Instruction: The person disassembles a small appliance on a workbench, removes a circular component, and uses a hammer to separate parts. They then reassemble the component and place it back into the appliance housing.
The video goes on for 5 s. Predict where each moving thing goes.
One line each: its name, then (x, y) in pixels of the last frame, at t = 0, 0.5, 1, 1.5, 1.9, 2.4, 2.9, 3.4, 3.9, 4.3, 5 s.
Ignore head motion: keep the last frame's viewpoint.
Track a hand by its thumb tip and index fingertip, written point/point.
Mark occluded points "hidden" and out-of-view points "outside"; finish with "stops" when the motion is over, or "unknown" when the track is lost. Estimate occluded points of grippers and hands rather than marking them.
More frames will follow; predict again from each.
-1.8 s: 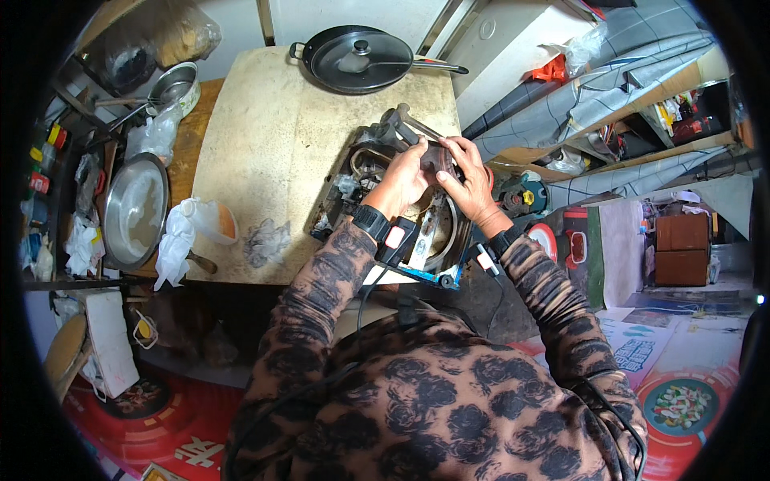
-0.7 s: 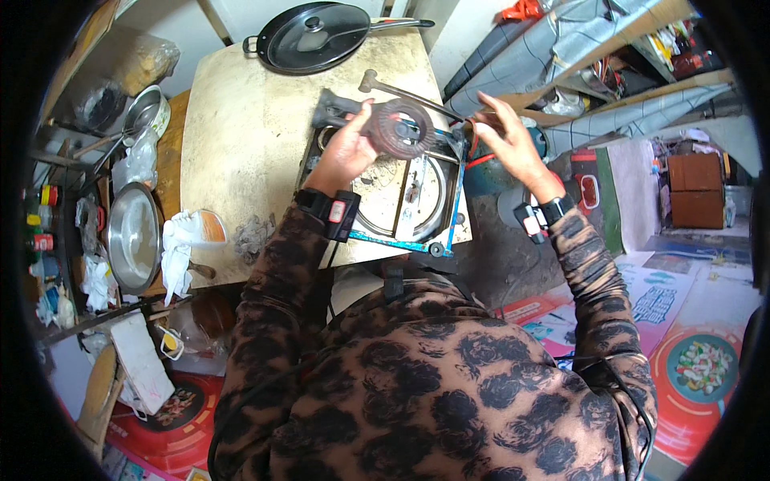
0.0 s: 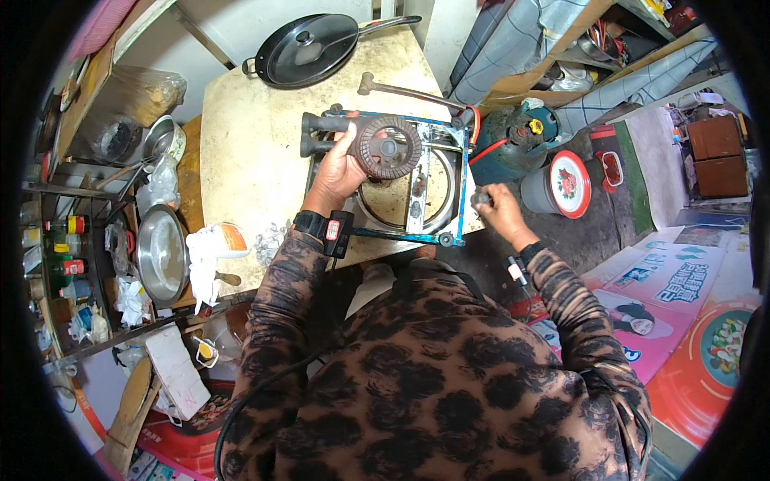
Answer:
cast-iron gas burner with round head and twin tubes: (371, 144) (367, 148) (362, 149) (364, 146) (370, 141) (369, 140) (368, 141) (364, 133) (375, 129) (379, 129) (360, 124)
small round metal burner cap: (481, 200) (444, 159) (422, 157) (419, 149) (391, 145) (388, 143) (388, 143) (386, 132) (397, 127) (400, 128) (380, 121)
right hand: (480, 205)/(482, 192) (454, 167)/(444, 144) (441, 163)/(421, 147) (429, 161)/(418, 135) (411, 154)/(394, 131) (408, 152)/(385, 130) (406, 152)/(385, 132) (420, 128)/(413, 107) (420, 110)/(413, 120) (430, 123)/(423, 100) (401, 140)/(381, 120)

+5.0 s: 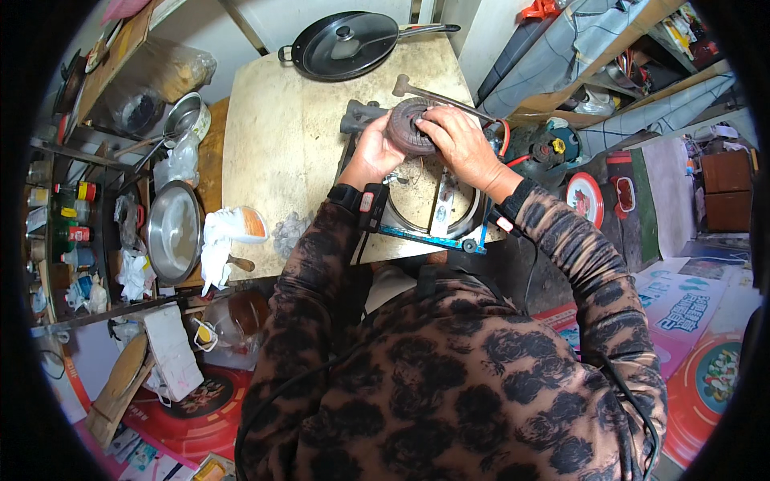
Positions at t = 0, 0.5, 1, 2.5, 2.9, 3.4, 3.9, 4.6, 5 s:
cast-iron gas burner with round head and twin tubes: (398, 124) (409, 122) (411, 124) (434, 140) (433, 157) (408, 167) (400, 169) (403, 184) (416, 185)
left hand: (392, 112)/(409, 109) (404, 111)/(419, 109) (404, 106)/(422, 106) (432, 178)/(424, 141) (425, 180)/(425, 143) (399, 151)/(420, 156) (393, 160)/(402, 161) (411, 190)/(408, 166) (415, 202)/(420, 202)
right hand: (439, 144)/(423, 122) (449, 147)/(431, 120) (453, 161)/(440, 121) (453, 171)/(458, 137) (454, 173)/(466, 153) (445, 173)/(445, 157) (433, 172)/(448, 134) (436, 184)/(429, 184) (447, 179)/(442, 179)

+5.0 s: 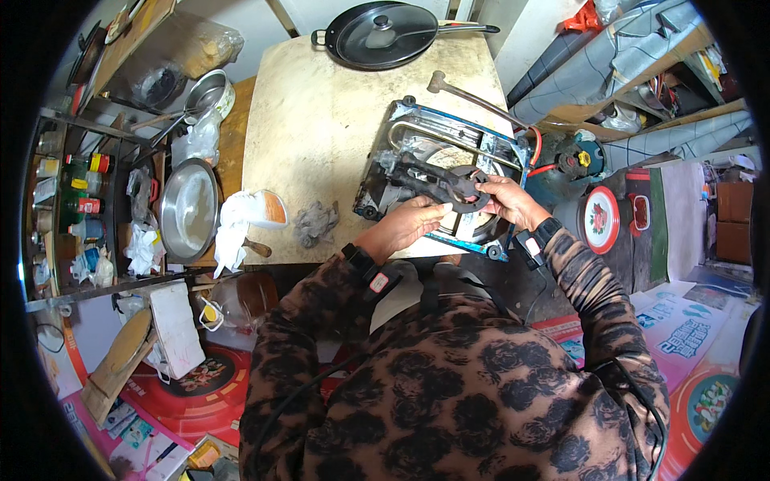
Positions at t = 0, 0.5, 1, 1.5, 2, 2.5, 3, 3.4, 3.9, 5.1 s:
cast-iron gas burner with round head and twin tubes: (446, 185) (458, 182) (461, 180) (454, 182) stops
left hand: (445, 204)/(449, 203) (423, 209)/(420, 200) (442, 185)/(443, 188) (455, 179)/(459, 183) (458, 189)/(462, 185) (463, 189)/(465, 187) (461, 188)/(464, 187) (465, 189)/(466, 186) (465, 193)/(467, 189) (459, 192)/(463, 191)
right hand: (477, 183)/(472, 181) (487, 176)/(480, 170) (490, 174)/(484, 170) (484, 178)/(478, 174) (484, 181)/(479, 179) (485, 180)/(479, 180) (477, 206)/(494, 155) (472, 217)/(493, 152) (466, 219)/(485, 153) (479, 185)/(479, 182)

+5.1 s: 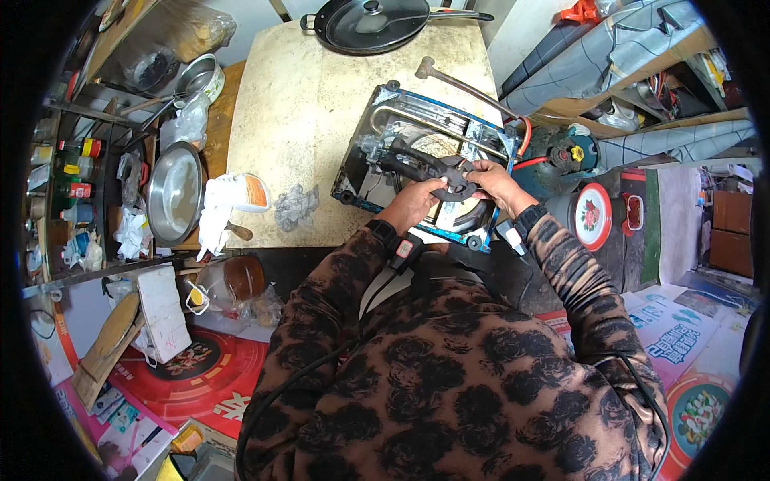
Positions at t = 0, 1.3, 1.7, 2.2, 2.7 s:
left hand: (442, 179)/(447, 179) (440, 174)/(448, 172) (429, 194)/(434, 197) (399, 209)/(412, 227) (409, 213)/(418, 233)

